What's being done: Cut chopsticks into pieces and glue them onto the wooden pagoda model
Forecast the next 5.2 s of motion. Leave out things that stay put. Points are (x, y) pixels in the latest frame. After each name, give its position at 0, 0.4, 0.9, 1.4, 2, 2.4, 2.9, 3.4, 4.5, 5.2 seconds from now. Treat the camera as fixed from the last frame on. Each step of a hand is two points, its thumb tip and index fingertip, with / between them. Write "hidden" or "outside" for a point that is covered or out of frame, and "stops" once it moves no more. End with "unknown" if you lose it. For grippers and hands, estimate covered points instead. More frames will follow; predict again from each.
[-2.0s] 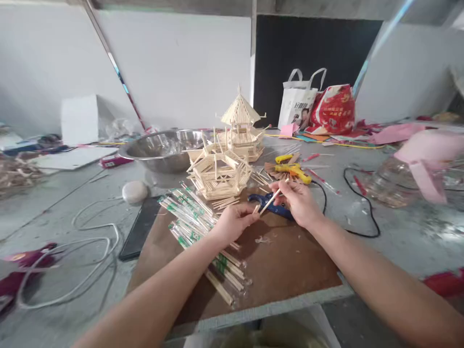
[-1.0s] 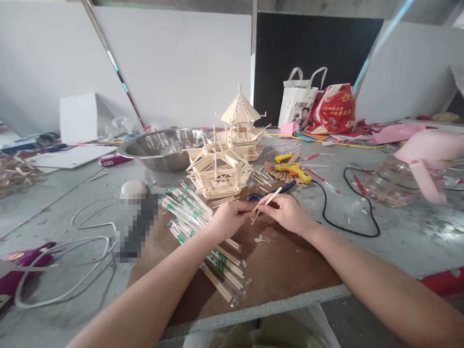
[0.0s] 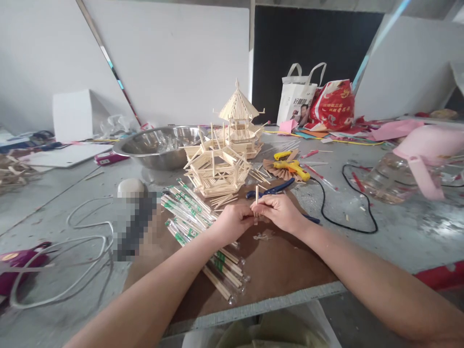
blue cutting pliers: (271, 195) (271, 195) (266, 199) (274, 203) (288, 201) (273, 208) (267, 213) (268, 213) hidden (267, 210)
wooden chopstick segment: (257, 204) (255, 203) (255, 202) (253, 199) (249, 191) (251, 192) (256, 194) (258, 194) (255, 207) (254, 205)
left hand: (255, 220)/(259, 223) (257, 220)/(256, 228) (257, 218)/(254, 228) (253, 217)/(252, 227) (243, 210)/(243, 221) (242, 209)/(244, 215) (244, 212)/(244, 218) (244, 214)/(243, 221) (249, 214)/(247, 217) (249, 211)/(247, 214)
right hand: (252, 209)/(250, 213) (255, 206)/(252, 215) (265, 203)/(261, 186) (293, 224)/(275, 186) (303, 218)/(299, 203) (289, 225)/(282, 204) (282, 227)/(275, 210) (274, 228)/(276, 215) unknown

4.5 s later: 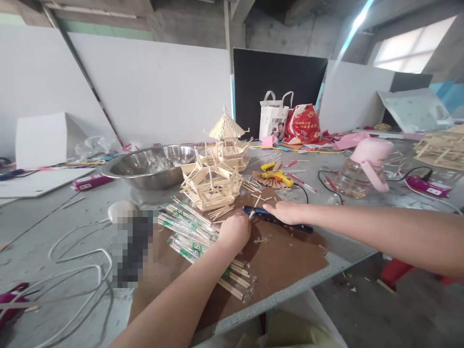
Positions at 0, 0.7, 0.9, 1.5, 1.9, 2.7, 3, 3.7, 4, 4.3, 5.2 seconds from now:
blue cutting pliers: hidden (264, 214) (267, 215) (273, 221) (276, 224) stops
wooden chopstick segment: (252, 215) (251, 213) (249, 213) (238, 204) (239, 206) (238, 210) (241, 212) (243, 212) (243, 212) (242, 212) (233, 199)
short chopstick piece: hidden (256, 202) (256, 202) (256, 202) (257, 207) (248, 205) (246, 210) (248, 210) (248, 210) (248, 209) (257, 192)
short chopstick piece: hidden hidden hidden (234, 204) (235, 205) (235, 210) (238, 213) (240, 213) (240, 213) (239, 211) hidden
left hand: (248, 222)/(246, 226) (247, 219)/(245, 223) (247, 218)/(246, 223) (242, 206)/(241, 216) (244, 208)/(243, 213) (240, 213)/(239, 219) (241, 216)/(243, 219) (244, 217)/(242, 224) (245, 217)/(242, 225) (247, 217)/(244, 225) (236, 207)/(232, 217)

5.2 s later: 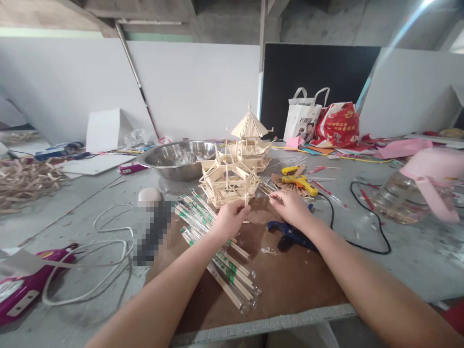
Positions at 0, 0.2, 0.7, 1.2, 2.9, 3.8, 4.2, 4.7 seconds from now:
yellow hot glue gun: (300, 183) (300, 183) (300, 183) (300, 183) (296, 185) (293, 152) (270, 148) (263, 140)
wooden chopstick segment: (246, 200) (251, 202) (253, 207) (233, 189) (225, 195) (223, 191) (211, 192) (211, 193)
short chopstick piece: (273, 197) (264, 201) (261, 204) (263, 203) (229, 185) (227, 178) (217, 177) (217, 178)
left hand: (249, 208)/(244, 219) (253, 209)/(247, 221) (255, 214)/(250, 224) (238, 197)/(241, 198) (233, 196)/(234, 205) (235, 189)/(236, 198) (222, 189)/(225, 199) (221, 189)/(223, 199)
right hand: (272, 200)/(269, 197) (261, 206)/(257, 204) (260, 202)/(261, 208) (266, 198)/(265, 202) (296, 179)/(296, 176) (288, 160)/(288, 161) (265, 163)/(264, 162) (257, 156)/(258, 159)

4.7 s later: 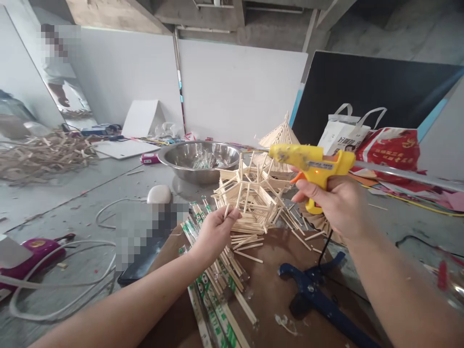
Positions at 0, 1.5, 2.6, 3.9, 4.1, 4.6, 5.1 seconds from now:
yellow hot glue gun: (315, 164) (279, 191) (277, 191) (290, 184) (306, 174) stops
right hand: (300, 184)/(297, 186) (279, 206)/(274, 196) (277, 207)/(275, 197) (286, 197)/(287, 200) (300, 188)/(299, 195) stops

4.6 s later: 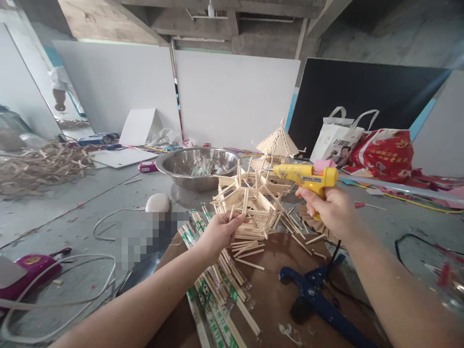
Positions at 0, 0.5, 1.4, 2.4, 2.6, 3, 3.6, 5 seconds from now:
yellow hot glue gun: (308, 177) (305, 178) (302, 184) (304, 185) (312, 180) (313, 179) (297, 190) (287, 199)
wooden chopstick segment: (231, 214) (230, 215) (231, 215) (230, 219) (229, 219) (231, 222) (232, 221) (250, 228)
left hand: (247, 215)/(247, 224) (247, 215)/(247, 223) (246, 214)/(248, 225) (246, 216)/(246, 229) (247, 218)/(243, 232) (248, 222)/(245, 231) (248, 222)/(246, 229) (252, 230)/(259, 243)
right hand: (301, 190)/(302, 197) (299, 190)/(300, 200) (297, 195)/(298, 204) (300, 196)/(296, 202) (304, 192)/(299, 197) (308, 191)/(301, 197) (294, 200)/(286, 198) (284, 213)/(279, 208)

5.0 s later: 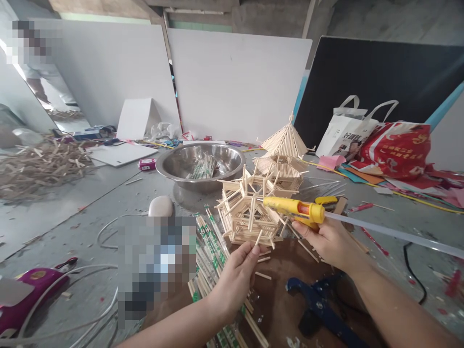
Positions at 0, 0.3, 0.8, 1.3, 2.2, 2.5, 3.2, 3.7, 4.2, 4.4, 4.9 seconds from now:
wooden chopstick segment: (258, 240) (259, 240) (257, 238) (257, 234) (259, 225) (258, 225) (256, 218) stops
left hand: (261, 245)/(267, 254) (261, 246)/(267, 252) (266, 249)/(267, 256) (264, 244)/(266, 262) (265, 233)/(271, 249) (265, 235)/(269, 251) (263, 232)/(262, 242) (262, 228)/(258, 240) stops

